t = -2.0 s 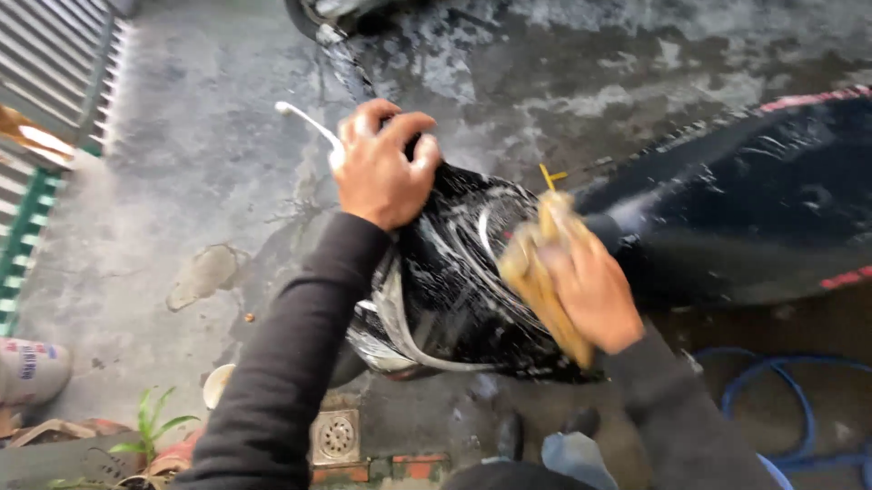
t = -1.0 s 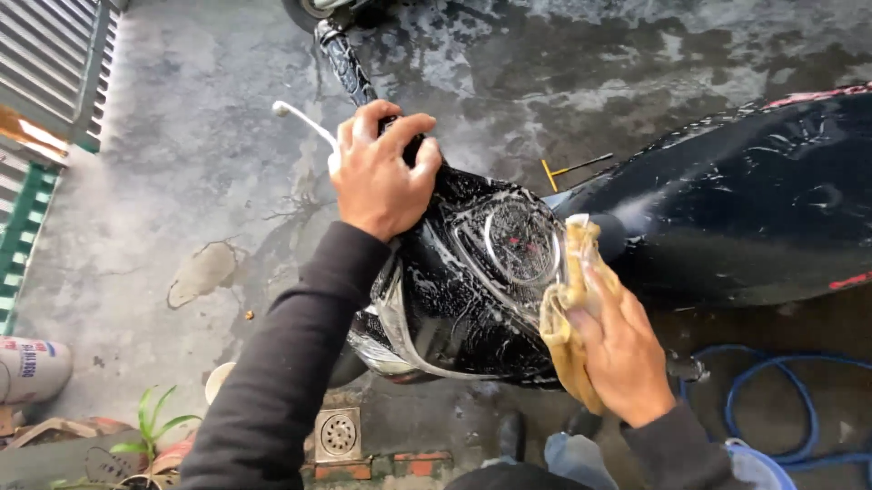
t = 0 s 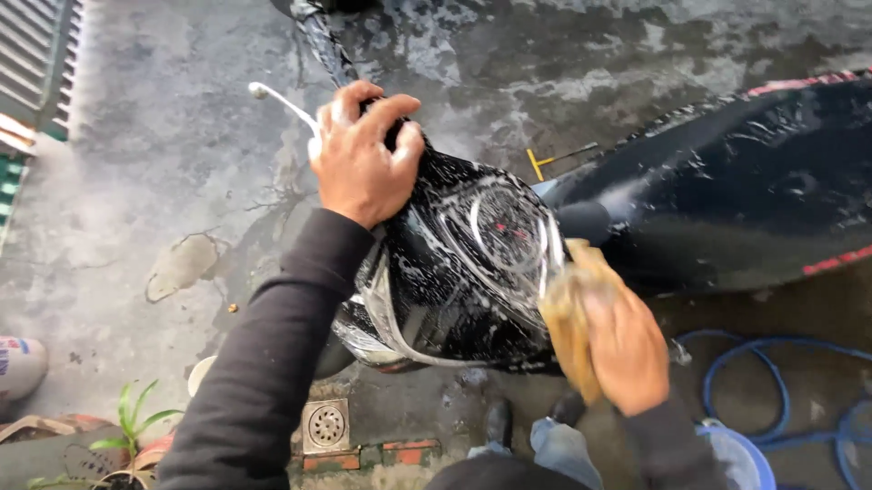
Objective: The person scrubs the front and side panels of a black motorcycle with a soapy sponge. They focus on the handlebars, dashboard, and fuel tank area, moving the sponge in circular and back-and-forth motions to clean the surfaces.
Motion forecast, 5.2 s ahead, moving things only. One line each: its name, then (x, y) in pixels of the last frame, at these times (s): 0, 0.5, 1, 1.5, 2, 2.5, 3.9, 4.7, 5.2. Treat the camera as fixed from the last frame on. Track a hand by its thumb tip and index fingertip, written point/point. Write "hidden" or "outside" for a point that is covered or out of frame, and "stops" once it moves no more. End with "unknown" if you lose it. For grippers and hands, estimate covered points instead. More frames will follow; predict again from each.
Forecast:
yellow soapy washing cloth: (575, 313) (597, 315) (625, 332) (647, 318) (623, 322) (569, 269) (376, 81) (378, 89) (426, 128)
left hand: (410, 129)/(415, 110) (407, 129)/(412, 109) (405, 127)/(411, 106) (405, 130)/(411, 108) (409, 127)/(414, 105) (412, 127)/(413, 106) (373, 112)/(364, 73) (367, 106)/(367, 76) (436, 159)/(397, 111)
right hand: (592, 301)/(591, 262) (614, 302)/(606, 273) (629, 316)/(626, 315) (625, 325)/(627, 292) (641, 317)/(623, 357) (575, 263)/(567, 230) (365, 134)/(350, 92) (377, 142)/(352, 97) (434, 204)/(397, 167)

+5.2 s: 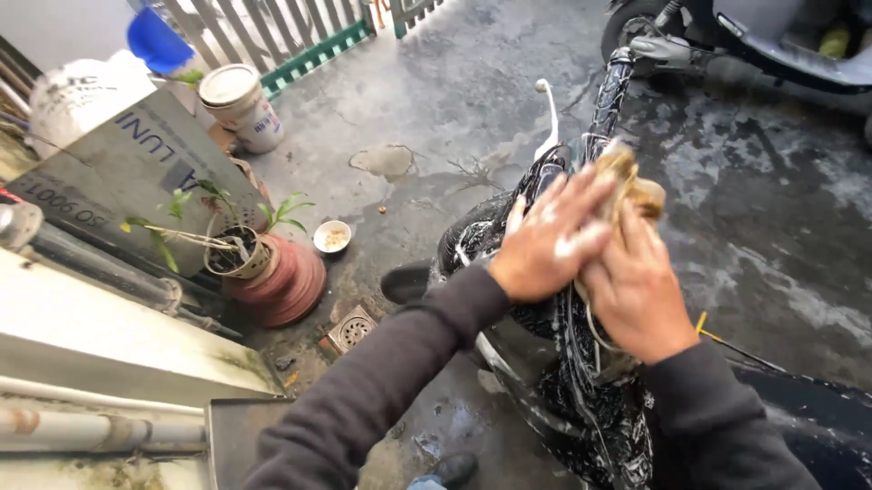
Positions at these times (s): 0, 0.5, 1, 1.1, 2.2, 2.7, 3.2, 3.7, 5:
yellow soapy washing cloth: (627, 191) (599, 190) (564, 240) (568, 215) (587, 232) (573, 206) (543, 234) (543, 253) (570, 249)
left hand: (613, 214)/(618, 165) (588, 242)/(559, 202) (526, 174)/(514, 145) (565, 213)/(525, 168) (597, 238)/(541, 158) (604, 217)/(519, 159) (550, 214)/(555, 181) (551, 237)/(520, 196) (584, 264)/(535, 174)
right hand: (582, 244)/(582, 198) (580, 248)/(573, 209) (553, 270)/(562, 218) (548, 245)/(556, 192) (589, 301)/(627, 216) (560, 286)/(624, 198) (593, 260)/(622, 191) (571, 184)/(624, 170) (541, 215)/(610, 180)

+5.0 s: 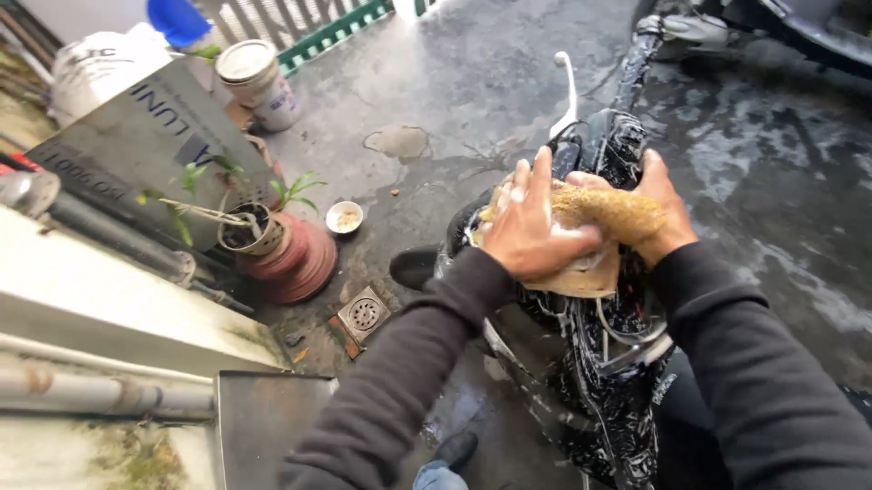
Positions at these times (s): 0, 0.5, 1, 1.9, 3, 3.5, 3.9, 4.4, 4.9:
yellow soapy washing cloth: (579, 231) (546, 227) (540, 259) (523, 205) (505, 239) (471, 256) (508, 252) (472, 274) (472, 316)
left hand: (593, 247)/(545, 150) (561, 207)/(518, 183) (554, 246)/(492, 206) (553, 197)/(513, 183) (523, 230)/(500, 203) (473, 250)/(486, 242) (510, 259)/(482, 225) (472, 279)/(470, 266) (468, 312)/(473, 298)
right hand: (549, 195)/(627, 159) (575, 179)/(637, 152) (566, 175)/(641, 155) (567, 171)/(642, 150) (564, 171)/(644, 153) (570, 173)/(643, 150) (569, 176)/(636, 154) (570, 174)/(638, 153) (571, 172)/(643, 150)

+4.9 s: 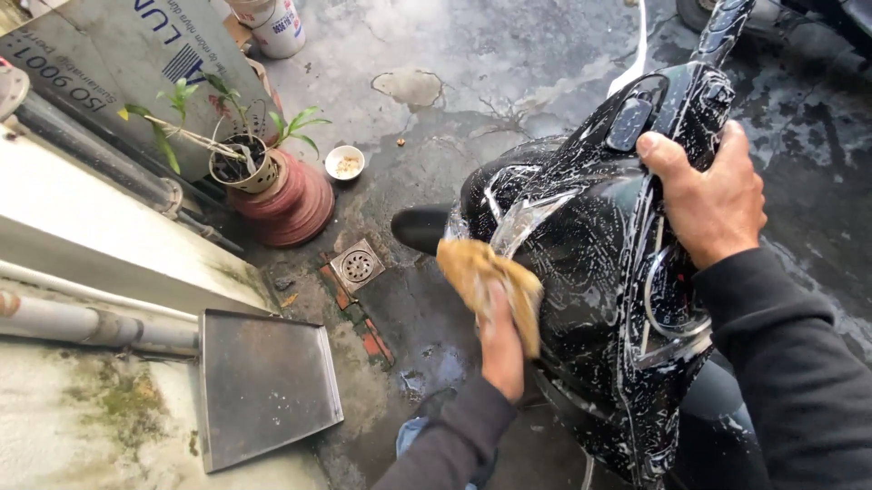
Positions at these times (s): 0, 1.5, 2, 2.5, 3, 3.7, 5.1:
yellow soapy washing cloth: (493, 286) (625, 194) (633, 243) (644, 217) (605, 167) (610, 109) (619, 114)
left hand: (492, 282)/(494, 267) (656, 211)/(586, 146) (653, 280)/(619, 163) (668, 223)/(604, 136) (613, 169)/(572, 122) (607, 94)/(624, 126) (615, 115)/(638, 137)
right hand: (651, 135)/(733, 120) (665, 141)/(728, 124) (657, 146)/(736, 127) (654, 153)/(729, 128) (667, 146)/(714, 133) (667, 153)/(728, 128) (672, 167)/(746, 143)

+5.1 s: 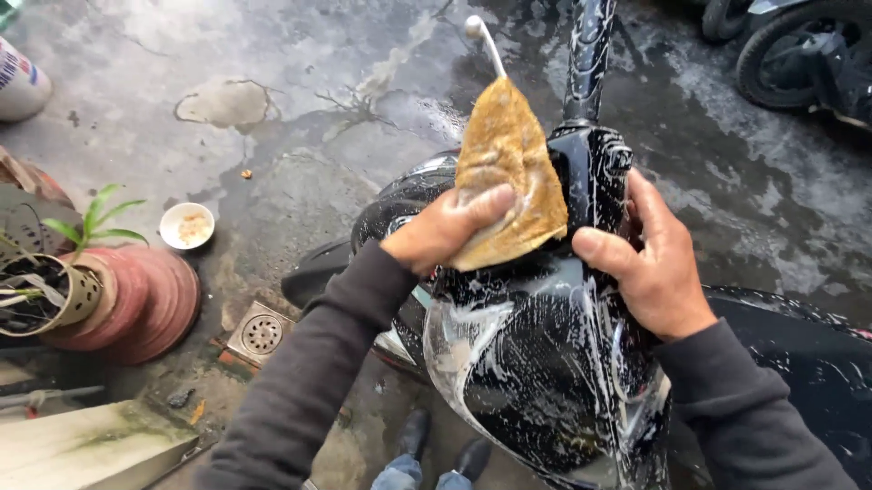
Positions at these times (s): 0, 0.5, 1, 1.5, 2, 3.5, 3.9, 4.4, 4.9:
yellow soapy washing cloth: (507, 177) (495, 184) (500, 206) (525, 182) (535, 248) (500, 356) (536, 387) (537, 417) (527, 425)
left hand: (509, 191)/(531, 188) (503, 185)/(518, 171) (506, 222)/(519, 219) (544, 214)/(525, 161) (556, 282)/(492, 189) (534, 387)/(451, 304) (573, 426)/(455, 327) (562, 446)/(440, 377) (563, 458)/(513, 416)
right hand: (586, 233)/(631, 167) (584, 234)/(613, 167) (583, 228)/(603, 169) (587, 229)/(625, 164) (586, 227)/(603, 161) (583, 222)/(623, 159) stops

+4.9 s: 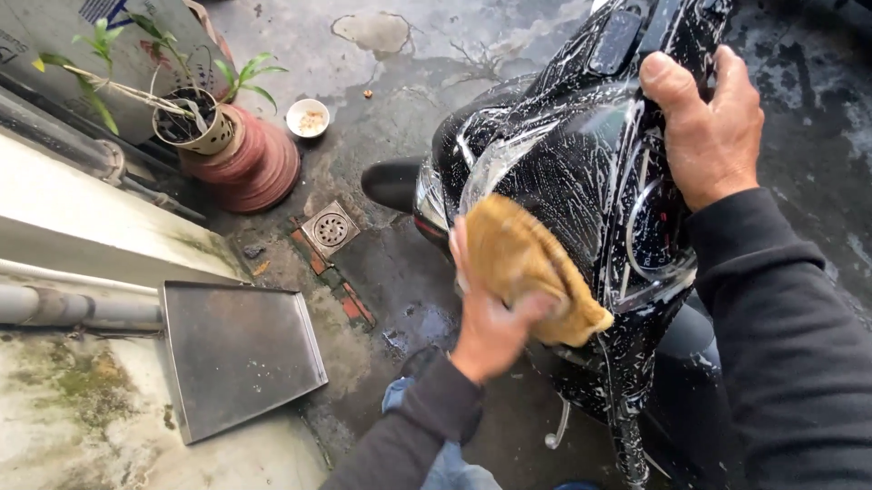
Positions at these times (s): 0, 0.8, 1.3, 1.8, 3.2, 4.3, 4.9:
yellow soapy washing cloth: (526, 269) (498, 159) (536, 99) (500, 99) (513, 88) (661, 184) (678, 237)
left hand: (547, 299)/(516, 267) (513, 180)/(493, 118) (539, 114)/(548, 105) (521, 95)/(521, 111) (530, 79)/(542, 74) (654, 235)/(695, 43) (613, 205)/(618, 82)
right hand: (660, 62)/(724, 44) (657, 57)/(682, 70) (651, 63)/(712, 46) (647, 55)/(712, 50) (652, 70)/(712, 48) (601, 250)/(640, 181) (613, 270)/(652, 230)

